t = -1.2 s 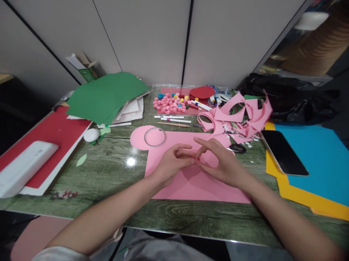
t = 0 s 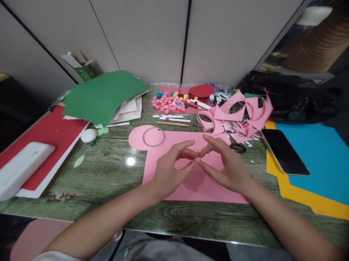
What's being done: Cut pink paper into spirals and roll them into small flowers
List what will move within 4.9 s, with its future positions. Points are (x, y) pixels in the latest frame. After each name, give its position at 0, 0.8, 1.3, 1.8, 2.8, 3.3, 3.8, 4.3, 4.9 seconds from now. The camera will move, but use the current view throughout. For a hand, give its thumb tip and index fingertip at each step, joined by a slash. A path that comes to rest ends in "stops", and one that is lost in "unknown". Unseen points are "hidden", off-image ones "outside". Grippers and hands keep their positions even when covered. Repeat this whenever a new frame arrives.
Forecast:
left hand: (196, 164)/(194, 142) (197, 165)/(187, 143) (199, 164)/(191, 143) (200, 164)/(193, 145) (198, 162)/(193, 146) (199, 162)/(194, 148) (200, 163)/(200, 156) (198, 161)/(198, 156) (195, 165)/(197, 162)
right hand: (202, 160)/(204, 135) (204, 158)/(208, 148) (204, 157)/(205, 148) (204, 158)/(201, 158) (203, 159)/(202, 156) (202, 159)/(200, 159) (202, 158)/(198, 155) (207, 156)/(202, 149) (201, 158)/(192, 147)

